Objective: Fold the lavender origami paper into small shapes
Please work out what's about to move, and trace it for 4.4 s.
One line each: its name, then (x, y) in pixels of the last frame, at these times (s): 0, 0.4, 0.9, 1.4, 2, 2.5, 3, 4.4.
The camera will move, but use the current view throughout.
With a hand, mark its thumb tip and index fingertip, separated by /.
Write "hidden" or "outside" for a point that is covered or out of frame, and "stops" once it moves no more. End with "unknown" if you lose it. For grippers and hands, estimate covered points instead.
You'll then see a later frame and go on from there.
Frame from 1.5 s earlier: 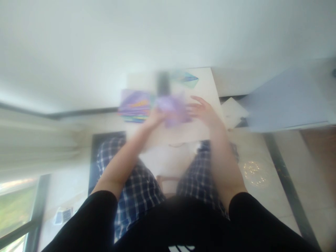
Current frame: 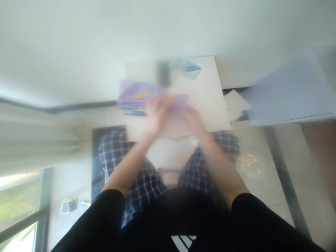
lavender origami paper: (175, 104) (180, 102) (180, 101) (179, 98) (181, 101) (181, 107) (181, 107) (181, 97)
left hand: (168, 110)/(171, 102) (174, 114)/(174, 101) (173, 112)/(176, 102) (170, 111)/(171, 103) (173, 113)/(173, 103) (170, 111)/(171, 108) (167, 110)/(168, 107) (170, 107)/(169, 111)
right hand: (181, 109)/(179, 107) (177, 111)/(177, 108) (179, 108)/(179, 106) (180, 109)/(179, 106) (181, 110)/(178, 106) (183, 108)/(180, 106) (181, 109)/(182, 103) (188, 102)/(187, 99)

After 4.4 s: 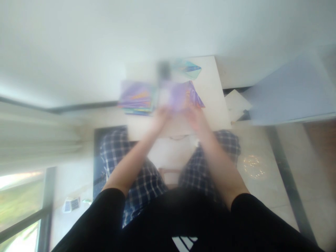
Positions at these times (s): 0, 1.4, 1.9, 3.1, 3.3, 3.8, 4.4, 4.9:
lavender origami paper: (182, 97) (183, 109) (184, 112) (182, 115) (182, 116) (180, 118) (181, 121) (181, 122)
left hand: (171, 107)/(170, 111) (168, 106)/(169, 103) (169, 108)/(168, 107) (169, 108)/(167, 108) (171, 110)/(170, 109) (172, 112)/(171, 110) (174, 116)/(176, 112) (172, 113)/(173, 114)
right hand: (189, 101)/(188, 99) (196, 101)/(200, 96) (197, 105)/(196, 106) (191, 107)/(194, 95) (190, 109)/(193, 97) (187, 110)/(189, 98) (184, 111)/(185, 100) (184, 109)/(184, 99)

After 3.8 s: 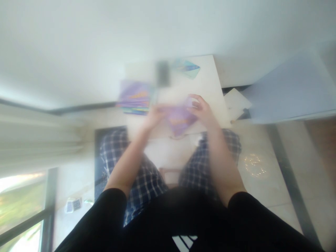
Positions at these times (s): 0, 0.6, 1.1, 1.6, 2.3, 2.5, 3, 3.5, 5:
lavender origami paper: (180, 118) (180, 120) (180, 121) (179, 115) (180, 102) (179, 106) (179, 105) (178, 109) (175, 108)
left hand: (172, 112)/(171, 110) (173, 116)/(175, 112) (172, 113)/(173, 113) (167, 107)/(167, 104) (167, 104)/(169, 102) (167, 104)/(167, 100) (171, 112)/(170, 100) (169, 109)/(170, 106) (173, 112)/(168, 102)
right hand: (186, 109)/(188, 97) (184, 110)/(184, 100) (183, 108)/(183, 99) (185, 108)/(184, 102) (196, 96)/(188, 103) (190, 106)/(189, 101) (187, 106)/(187, 97) (183, 107)/(184, 105) (180, 107)/(176, 103)

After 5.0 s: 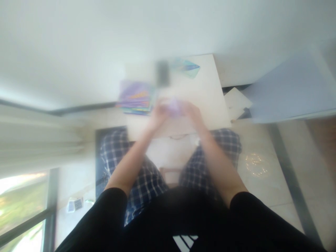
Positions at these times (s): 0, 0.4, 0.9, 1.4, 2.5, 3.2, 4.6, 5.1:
left hand: (173, 112)/(168, 102) (172, 110)/(172, 113) (172, 113)/(173, 113) (178, 115)/(178, 109) (172, 108)/(170, 101) (171, 106)/(172, 102) (174, 113)/(170, 100) (172, 113)/(168, 105)
right hand: (180, 107)/(176, 103) (176, 112)/(176, 108) (178, 109)/(178, 107) (179, 109)/(178, 106) (176, 113)/(179, 109) (177, 111)/(182, 107) (176, 111)/(179, 115) (178, 108)/(179, 113)

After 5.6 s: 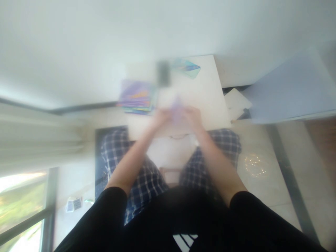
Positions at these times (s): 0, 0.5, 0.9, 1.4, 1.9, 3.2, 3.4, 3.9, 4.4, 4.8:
lavender origami paper: (177, 111) (178, 111) (179, 110) (182, 104) (173, 107) (173, 111) (171, 109) (173, 108) (175, 108) (177, 108)
left hand: (174, 114)/(174, 116) (174, 112)/(176, 111) (176, 116)/(175, 115) (175, 113)/(176, 106) (174, 111)/(174, 105) (175, 112)/(171, 108) (174, 112)/(170, 104) (176, 114)/(172, 103) (176, 115)/(174, 106) (177, 115)/(177, 112)
right hand: (178, 108)/(179, 113) (176, 109)/(177, 112) (177, 108)/(177, 110) (177, 108)/(179, 101) (178, 111)/(178, 104) (177, 109)/(174, 111) (177, 109)/(174, 114) (176, 110)/(174, 112) (174, 110)/(174, 113) (176, 110)/(177, 112)

